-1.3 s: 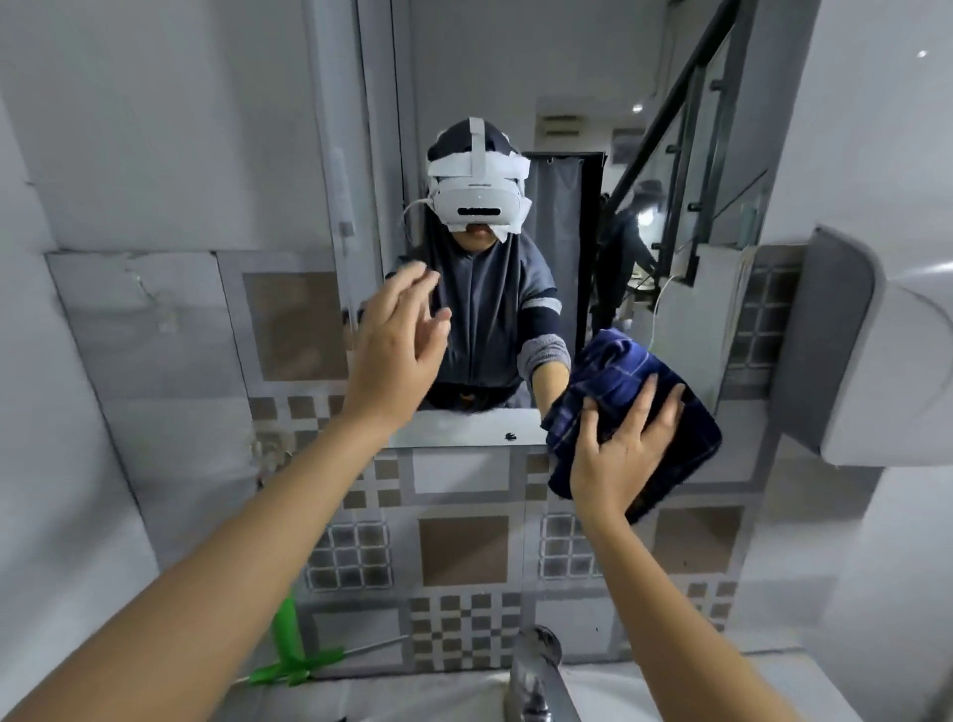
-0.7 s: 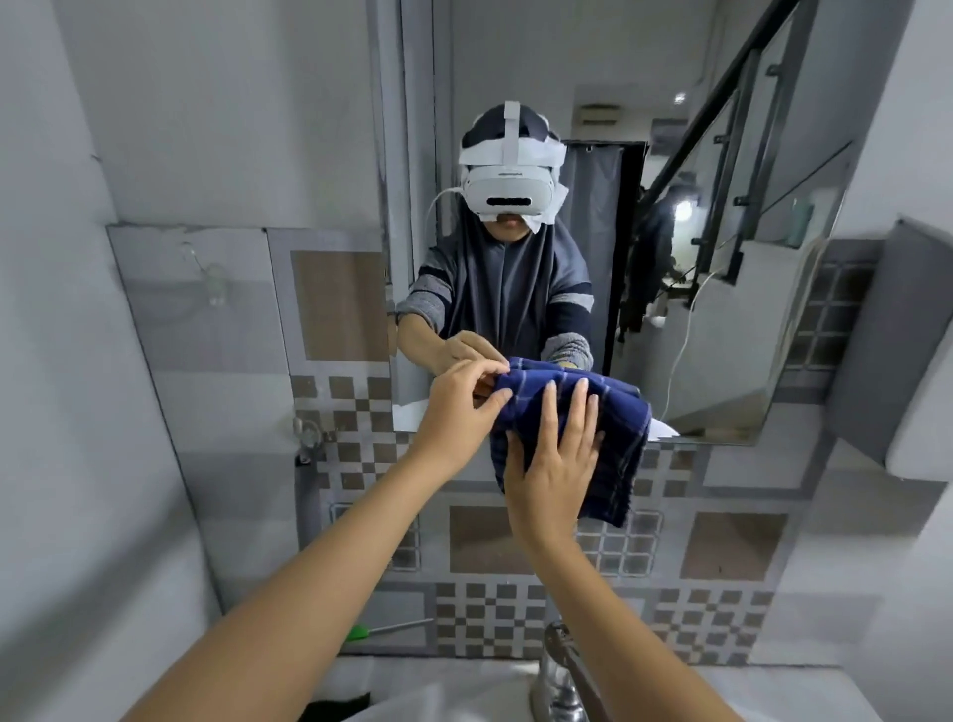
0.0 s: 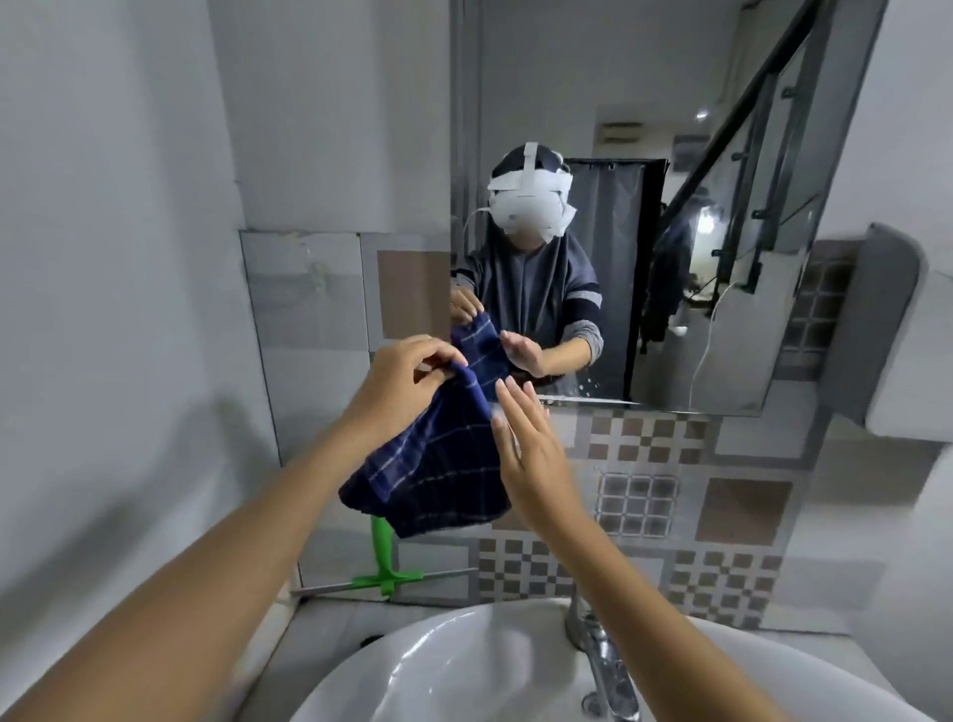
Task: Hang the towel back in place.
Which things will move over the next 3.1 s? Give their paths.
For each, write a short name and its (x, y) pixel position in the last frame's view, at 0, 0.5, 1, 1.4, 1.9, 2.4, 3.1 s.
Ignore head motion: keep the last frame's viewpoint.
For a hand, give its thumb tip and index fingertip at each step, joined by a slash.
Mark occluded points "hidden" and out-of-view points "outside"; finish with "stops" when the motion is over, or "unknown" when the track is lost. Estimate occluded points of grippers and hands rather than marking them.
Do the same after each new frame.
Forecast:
dark blue plaid towel: (433, 454) (306, 541) (333, 540) (348, 506) (304, 299) (307, 321) (299, 331)
left hand: (446, 370)/(462, 366) (328, 439)/(346, 426) (315, 494)/(328, 485) (304, 434)/(310, 415) (249, 212)/(259, 207) (270, 254)/(279, 269) (280, 260)/(288, 234)
right hand: (492, 415)/(497, 376) (349, 490)/(351, 450) (348, 469)/(356, 458) (390, 431)/(401, 426) (333, 222)/(334, 222) (333, 239)/(325, 240) (330, 273)/(329, 236)

